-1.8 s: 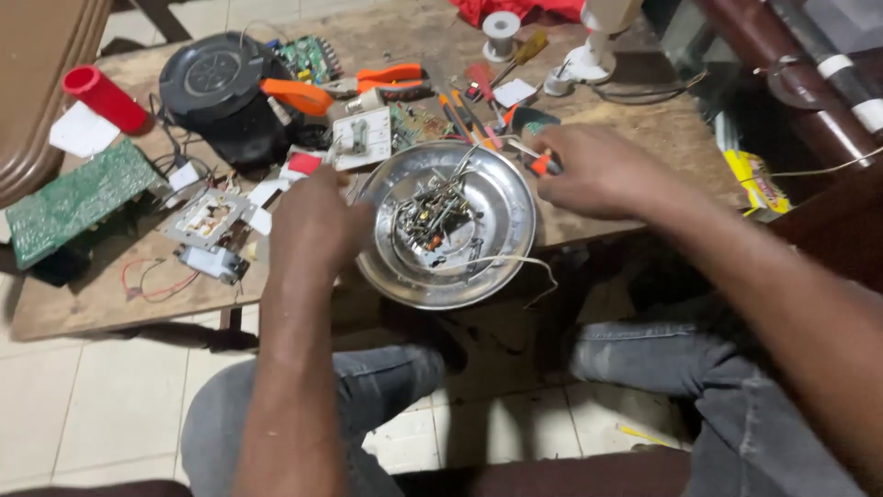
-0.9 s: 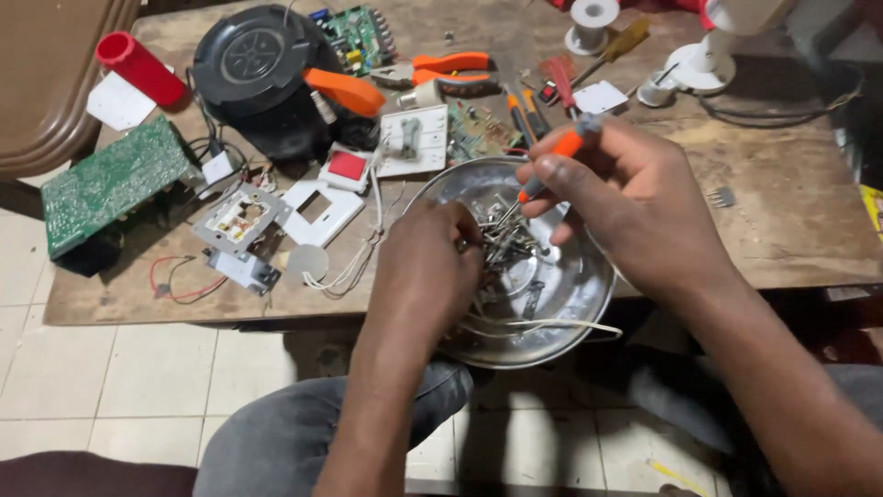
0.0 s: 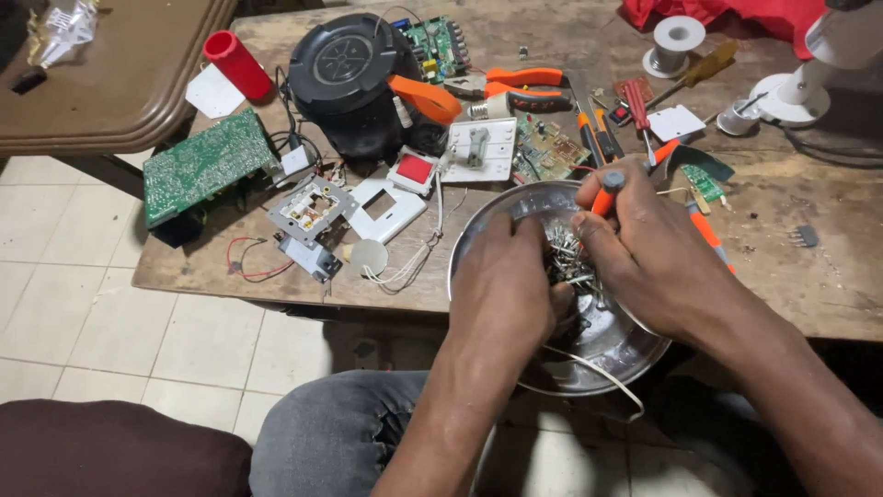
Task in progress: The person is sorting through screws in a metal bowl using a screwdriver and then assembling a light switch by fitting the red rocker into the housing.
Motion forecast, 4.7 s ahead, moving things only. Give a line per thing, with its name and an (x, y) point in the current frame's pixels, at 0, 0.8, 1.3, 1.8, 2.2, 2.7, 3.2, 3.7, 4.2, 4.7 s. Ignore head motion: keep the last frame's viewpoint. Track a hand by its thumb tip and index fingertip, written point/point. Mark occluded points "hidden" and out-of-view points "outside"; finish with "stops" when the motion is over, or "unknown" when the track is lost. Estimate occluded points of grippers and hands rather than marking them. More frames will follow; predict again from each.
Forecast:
orange and grey precision screwdriver: (600, 206) (633, 209) (597, 218) (613, 213) (623, 198) (613, 203) (616, 196) (621, 200) (634, 204) (630, 212)
left hand: (562, 293)/(534, 227) (561, 268)/(533, 256) (540, 283)/(539, 252) (520, 267)/(535, 260) (510, 249)/(532, 246) (513, 255)/(522, 242) (544, 246)/(544, 234) (545, 244)/(542, 244) (540, 247)/(537, 246) (533, 248)/(537, 250)
right hand: (584, 221)/(591, 205) (619, 165)/(598, 194) (577, 202)/(591, 233) (590, 209)/(602, 219) (600, 195)/(605, 207) (590, 204)/(595, 208) (598, 194)/(596, 199) (613, 201)/(610, 210) (634, 206)/(614, 213) (623, 207)/(609, 223)

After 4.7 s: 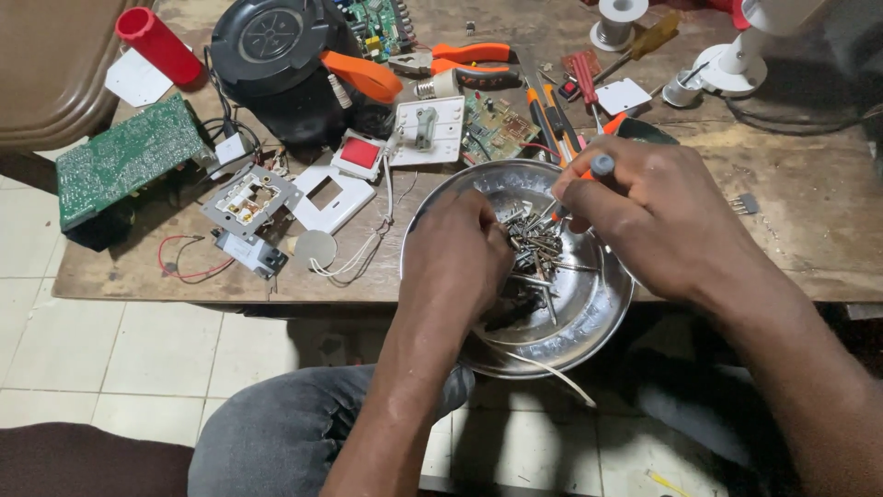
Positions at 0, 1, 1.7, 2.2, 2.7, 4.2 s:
orange and grey precision screwdriver: (577, 189) (578, 187) (581, 167) (570, 237) (597, 219) (598, 198)
left hand: (487, 232)/(491, 234) (524, 224)/(492, 245) (541, 289)/(498, 235) (523, 294)/(503, 218) (527, 271)/(490, 215) (500, 258)/(497, 209)
right hand: (569, 184)/(558, 202) (570, 184)/(558, 205) (552, 159)/(570, 208) (580, 252)/(553, 242) (611, 236)/(618, 243) (576, 214)/(597, 228)

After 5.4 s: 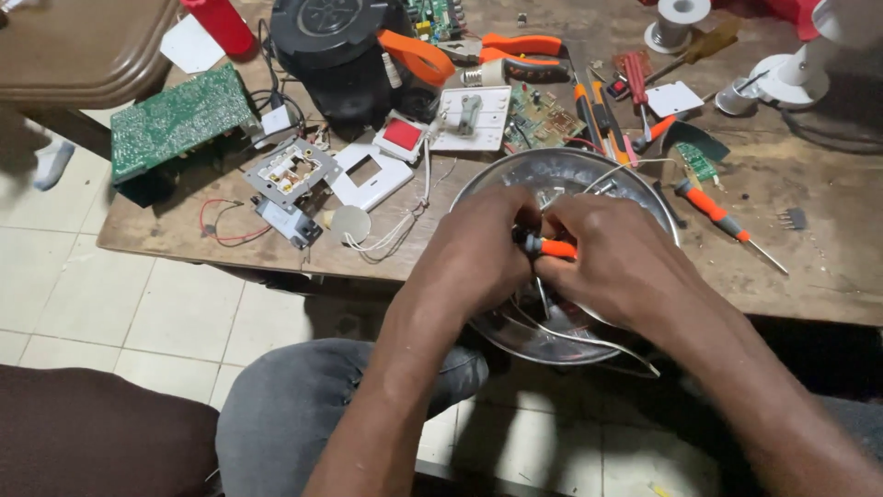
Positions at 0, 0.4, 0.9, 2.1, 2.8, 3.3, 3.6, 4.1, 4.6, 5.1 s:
orange and grey precision screwdriver: (563, 250) (583, 212) (606, 200) (575, 245) (574, 240) (582, 234) (609, 207) (631, 188) (659, 163) (672, 138)
small brass terminal: hidden hidden hidden hidden hidden hidden hidden (558, 202) (574, 203) (575, 208)
clump of screws and nails: (534, 235) (543, 239) (550, 237) (533, 241) (536, 236) (537, 236) (542, 242) (582, 250) stops
left hand: (521, 256)/(545, 225) (520, 245)/(526, 225) (505, 229)/(528, 223) (519, 265)/(526, 223) (517, 261)/(522, 223) (515, 263)/(520, 225) (535, 270)/(517, 205) (556, 213)/(566, 195) (572, 208)/(581, 201) (575, 211)/(585, 209)
right hand: (536, 250)/(551, 236) (558, 220)/(574, 225) (586, 209)/(600, 222) (564, 265)/(549, 247) (565, 256)/(579, 258) (567, 251)/(588, 257) (565, 232)/(546, 230) (558, 217)/(560, 198) (655, 81)/(613, 147) (700, 58)/(657, 122)

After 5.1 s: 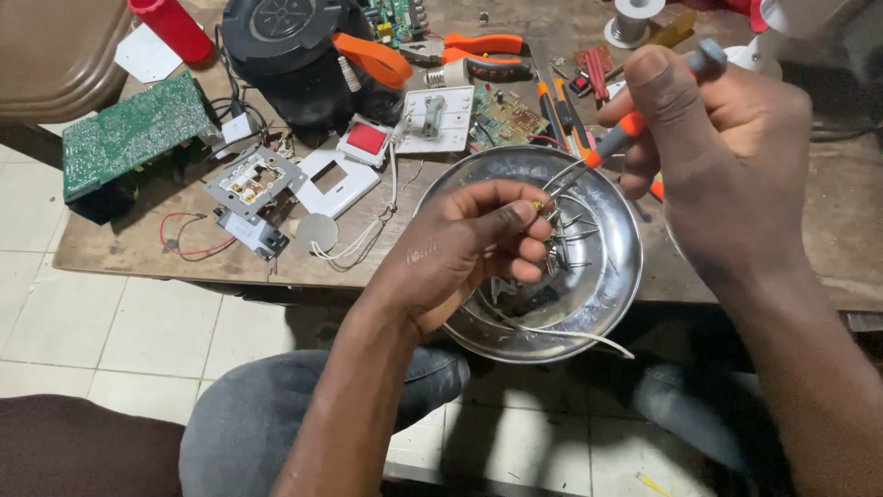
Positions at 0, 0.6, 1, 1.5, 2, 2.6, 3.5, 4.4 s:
orange and grey precision screwdriver: (622, 133) (616, 131) (621, 130) (630, 128) hidden hidden (712, 128) (712, 138)
orange and grey precision screwdriver: (657, 188) (657, 188) (657, 188) (657, 188) (657, 188) (682, 117) (633, 105) (642, 118)
right hand: (642, 52)/(609, 117) (639, 54)/(600, 117) (645, 52)/(607, 116) (610, 126)/(607, 95) (672, 98)/(670, 120) (671, 135)/(701, 142) (610, 113)/(620, 100) (613, 128)/(626, 107)

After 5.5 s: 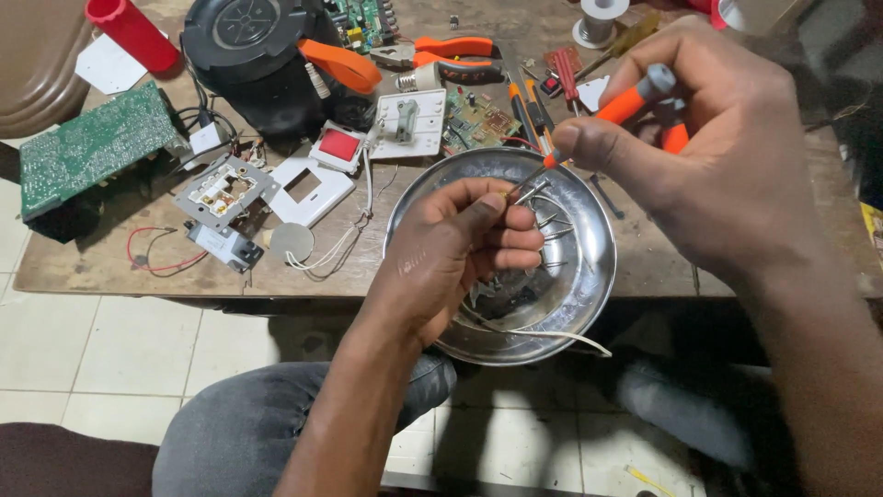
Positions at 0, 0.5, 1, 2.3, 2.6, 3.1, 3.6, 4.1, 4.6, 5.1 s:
orange and grey precision screwdriver: (675, 138) (663, 152) (652, 165) (660, 167) (645, 150) (646, 146) hidden hidden hidden hidden
orange and grey precision screwdriver: (600, 121) (582, 160) (580, 165) (588, 163) (596, 171) (586, 167) (576, 178) (576, 176) (581, 173) (587, 174)
small brass terminal: (504, 202) (466, 177) (482, 190) (485, 186) (488, 189) (486, 187) (473, 180) stops
left hand: (503, 191)/(514, 198) (459, 178)/(477, 174) (475, 187)/(487, 191) (474, 185)/(489, 186) (479, 188)/(494, 190) (474, 188)/(489, 188) (463, 181)/(484, 179) (465, 182)/(480, 175) (464, 180)/(485, 175) (470, 183)/(488, 179)
right hand: (555, 132)/(616, 106) (546, 152)/(556, 201) (577, 182)/(549, 161) (559, 193)/(563, 153) (560, 177)/(567, 172) (569, 197)/(562, 169) (548, 222)/(560, 162) (553, 207)/(570, 176) (546, 187)/(566, 188) (554, 177)/(570, 196)

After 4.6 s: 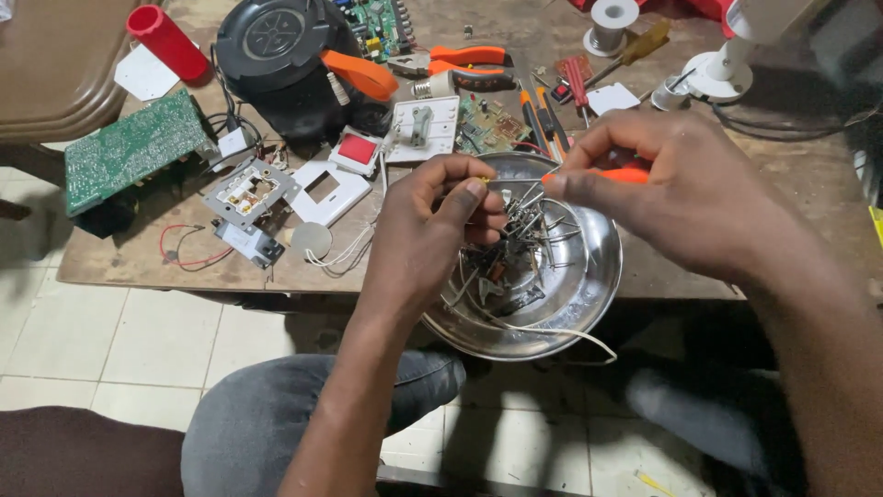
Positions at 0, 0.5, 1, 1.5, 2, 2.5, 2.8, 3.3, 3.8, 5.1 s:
orange and grey precision screwdriver: (586, 177) (592, 177) (582, 177) (578, 180) (587, 181) (581, 195) (578, 192) (591, 199) (583, 190) (581, 196)
small brass terminal: (484, 181) (488, 185) (492, 184) (489, 179) (490, 183) (494, 186) (485, 178) (500, 194) (497, 180) (502, 191)
left hand: (476, 182)/(495, 178) (481, 185)/(498, 182) (482, 184)/(502, 185) (481, 180)/(500, 179) (482, 183)/(502, 182) (487, 187)/(505, 185) (478, 177)/(495, 175) (493, 193)/(511, 192) (491, 181)/(509, 175) (499, 191)/(512, 185)
right hand: (553, 190)/(573, 191) (561, 180)/(577, 199) (568, 163)/(575, 204) (562, 160)/(574, 207) (552, 185)/(582, 212) (567, 164)/(569, 220) (526, 215)/(548, 190) (553, 197)/(552, 208) (560, 190)/(564, 196) (554, 199)/(566, 206)

